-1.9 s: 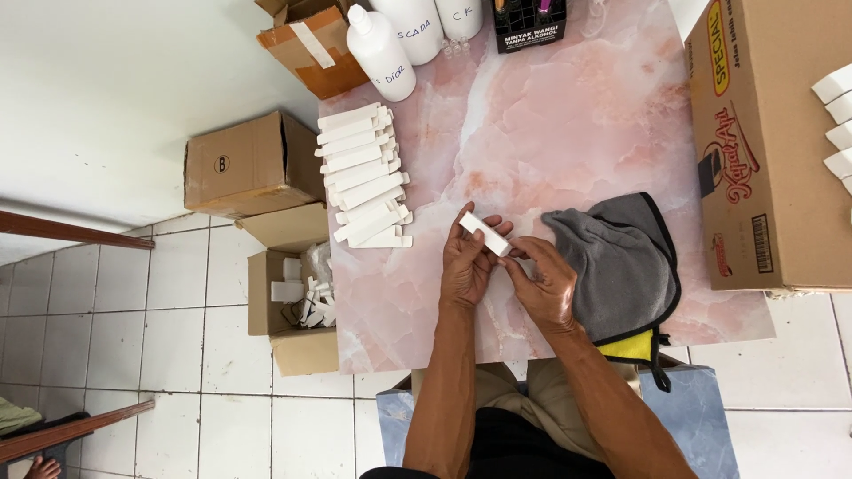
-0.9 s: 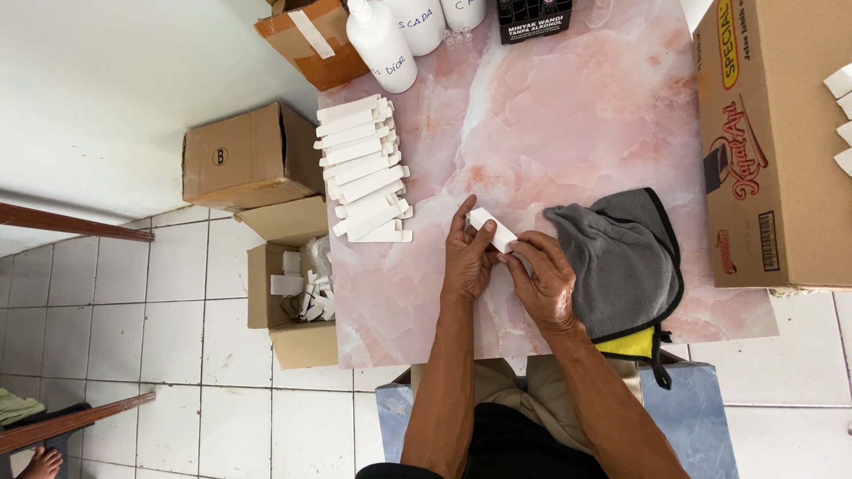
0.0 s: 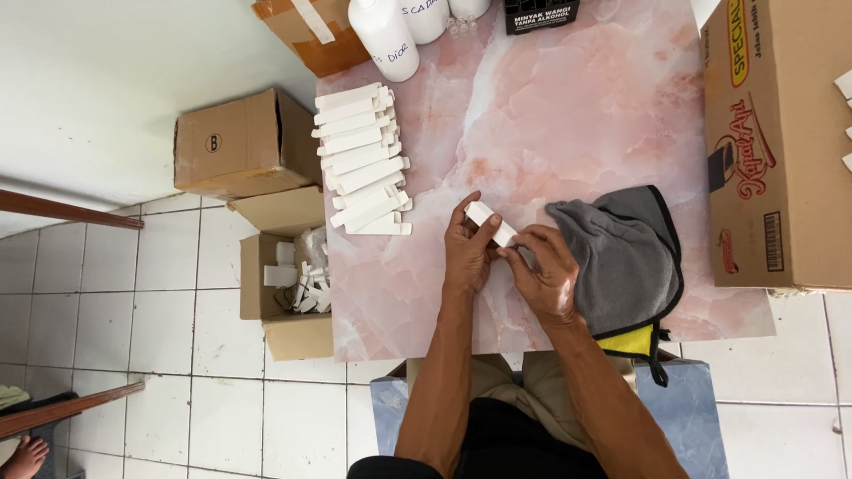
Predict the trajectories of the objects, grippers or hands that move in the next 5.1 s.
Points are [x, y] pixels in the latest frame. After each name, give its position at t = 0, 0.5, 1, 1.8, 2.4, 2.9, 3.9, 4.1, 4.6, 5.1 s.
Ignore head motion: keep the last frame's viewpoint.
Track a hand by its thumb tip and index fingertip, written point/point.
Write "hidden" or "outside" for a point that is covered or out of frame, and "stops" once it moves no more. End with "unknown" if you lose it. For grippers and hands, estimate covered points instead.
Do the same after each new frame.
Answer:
left hand: [498, 215]/[478, 195] [495, 218]/[476, 198] [504, 216]/[489, 205] [509, 216]/[496, 210] [496, 230]/[485, 204] [497, 229]/[485, 203] [498, 234]/[480, 195] [497, 236]/[483, 197] [497, 224]/[486, 205] [498, 224]/[488, 207]

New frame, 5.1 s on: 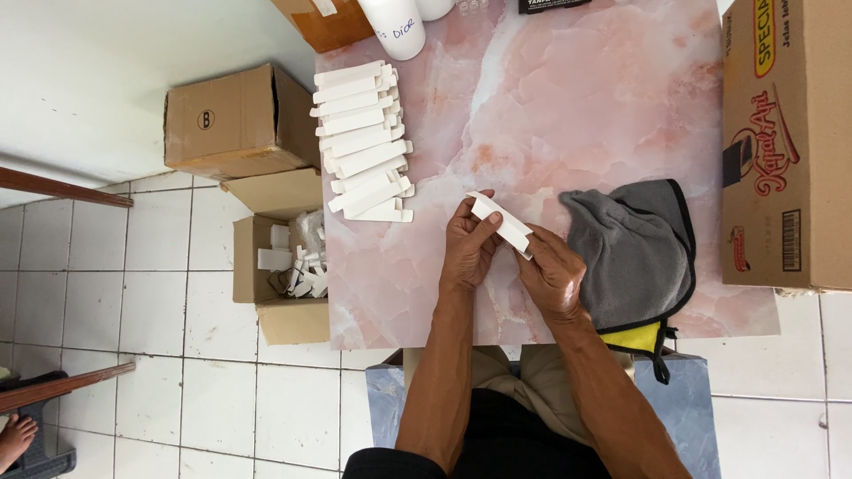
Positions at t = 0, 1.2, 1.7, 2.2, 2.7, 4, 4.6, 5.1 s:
small white paper carton: [503, 225] [501, 226] [498, 221] [500, 220] [495, 221] [512, 239] [529, 238] [513, 239]
left hand: [502, 215]/[491, 196] [491, 213]/[486, 195] [490, 212]/[481, 195] [497, 224]/[487, 206] [501, 220]/[493, 201] [517, 249]/[519, 233] [534, 248]/[532, 233] [513, 229]/[513, 226]
right hand: [515, 239]/[517, 234] [522, 242]/[524, 244] [530, 251]/[538, 215] [520, 235]/[516, 217] [508, 232]/[514, 210] [522, 245]/[529, 237] [539, 242]/[540, 232] [545, 237]/[539, 221]

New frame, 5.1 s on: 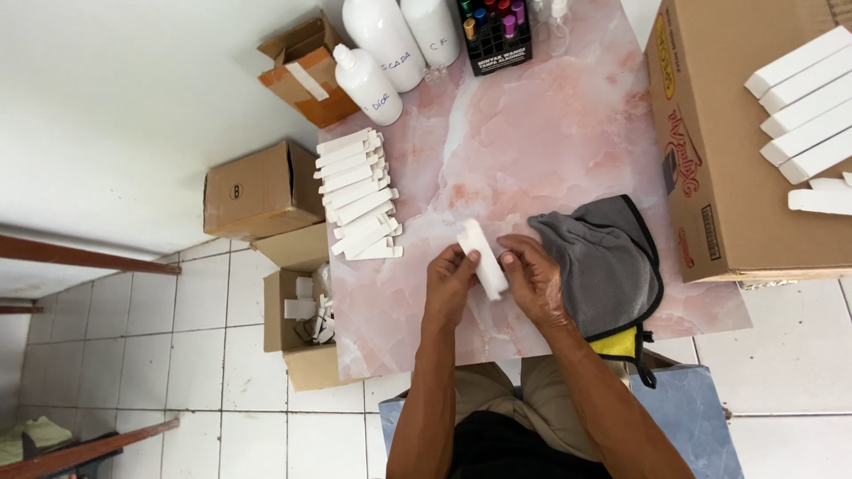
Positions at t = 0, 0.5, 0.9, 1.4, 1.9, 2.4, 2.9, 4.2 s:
small white paper carton: [482, 258] [465, 250] [466, 249] [463, 250] [469, 250] [481, 248] [472, 251] [473, 252]
left hand: [479, 249]/[482, 247] [455, 241]/[453, 235] [457, 243]/[448, 233] [451, 243]/[440, 237] [456, 247]/[453, 242] [470, 248]/[470, 234] [466, 242]/[463, 237] [469, 249]/[468, 238]
right hand: [506, 253]/[501, 240] [494, 258]/[481, 261] [484, 273]/[486, 262] [480, 276]/[482, 263] [489, 268]/[491, 260] [501, 260]/[501, 257] [501, 262]/[493, 247] [511, 235]/[510, 227]

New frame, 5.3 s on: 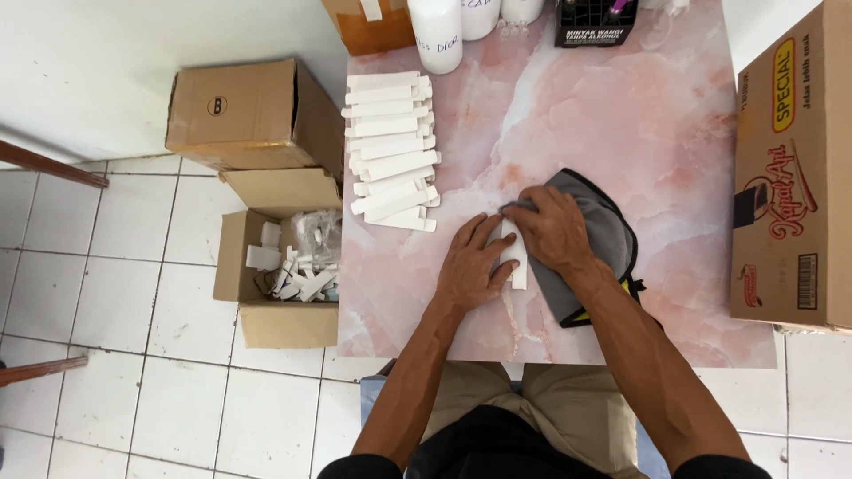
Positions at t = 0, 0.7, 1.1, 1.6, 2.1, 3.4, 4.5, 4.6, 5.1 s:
small white paper carton: [514, 253] [523, 249] [541, 236] [538, 263] [509, 256] stops
gray and yellow cloth: [586, 246] [604, 262] [610, 268] [616, 277] [616, 280] [590, 285] [581, 336] [582, 343] [571, 342]
left hand: [517, 261]/[514, 238] [514, 266]/[531, 246] [527, 250]/[525, 236] [537, 252]/[537, 226] [512, 240]/[500, 222] [500, 263]/[508, 251] [492, 261]/[507, 253] [492, 262]/[507, 253] [500, 294]/[504, 270]
right hand: [513, 211]/[509, 216] [551, 211]/[556, 199] [579, 207]/[583, 195] [551, 237]/[556, 237] [540, 244]/[557, 220] [521, 245]/[516, 243] [511, 297]/[502, 300] [512, 306]/[502, 309] [528, 277]/[522, 270]

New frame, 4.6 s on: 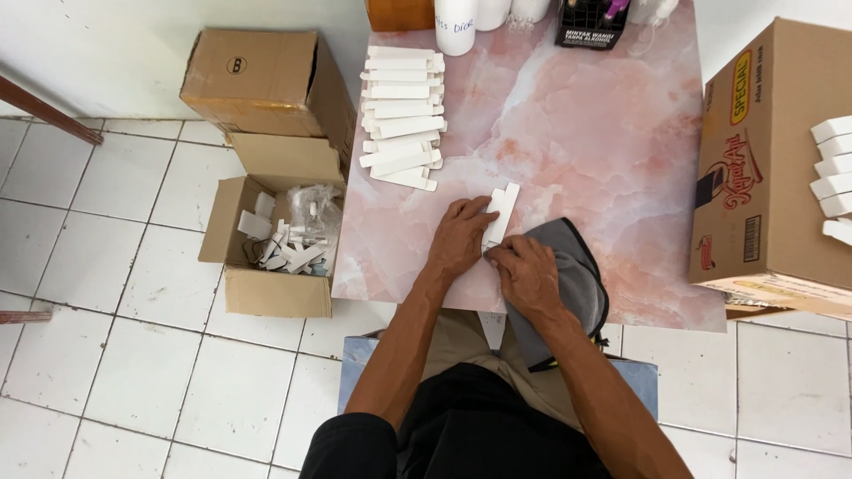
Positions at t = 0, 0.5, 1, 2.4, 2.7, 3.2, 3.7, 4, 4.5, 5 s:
small white paper carton: [501, 218] [501, 212] [504, 210] [500, 211] [499, 207] [493, 204] [495, 209] [495, 209] [500, 210] [524, 212]
gray and yellow cloth: [560, 289] [551, 287] [564, 245] [559, 252] [555, 263] [537, 254] [562, 240] [561, 264] [568, 272] [617, 262]
left hand: [484, 222]/[498, 214] [489, 249]/[494, 227] [497, 239]/[498, 231] [495, 241]/[495, 235] [494, 241]/[493, 236] [492, 240]/[493, 234] [488, 241]/[491, 235] [488, 243]/[489, 235] [478, 243]/[488, 230] [505, 213]/[512, 209]
right hand: [499, 258]/[490, 260] [516, 232]/[512, 224] [514, 196]/[509, 197] [508, 212]/[504, 211] [503, 229]/[497, 229] [499, 206]/[493, 203] [519, 200]/[511, 190] [508, 237]/[498, 234] [515, 246]/[505, 246] [592, 204]/[588, 197]

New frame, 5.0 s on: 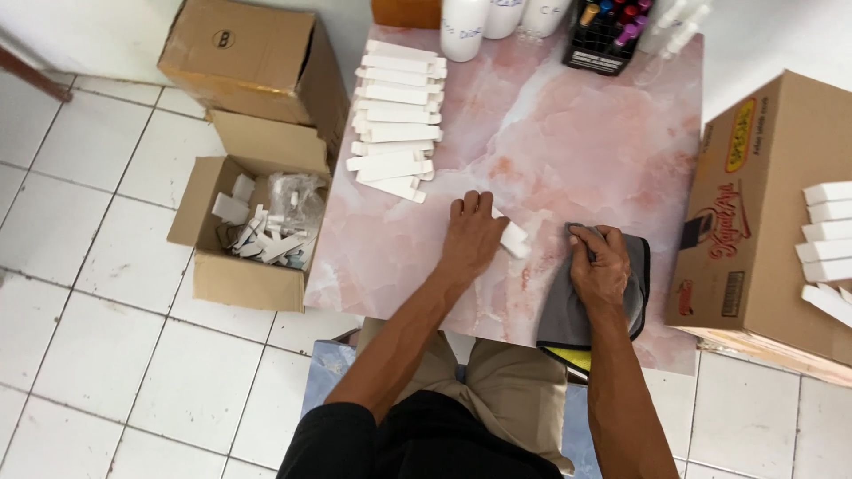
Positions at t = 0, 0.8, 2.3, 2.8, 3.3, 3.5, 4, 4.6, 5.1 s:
small white paper carton: [509, 234] [502, 227] [496, 219] [494, 220] [495, 211] [492, 217] [491, 220] stops
gray and yellow cloth: [595, 298] [559, 274] [543, 260] [538, 264] [540, 271] [537, 268] [538, 259] [550, 281] [552, 297]
left hand: [489, 233]/[497, 229] [508, 266]/[508, 255] [496, 245]/[499, 225] [495, 245]/[497, 234] [491, 246]/[491, 238] [490, 247]/[491, 237] [487, 251]/[484, 228] [480, 253]/[486, 219] [487, 254]/[491, 235]
right hand: [577, 236]/[574, 229] [518, 223]/[516, 214] [506, 206]/[500, 203] [499, 208]/[492, 208] [495, 226]/[490, 223] [497, 217]/[489, 213] [495, 212]/[484, 210] [496, 246]/[489, 251] [498, 264]/[492, 269]

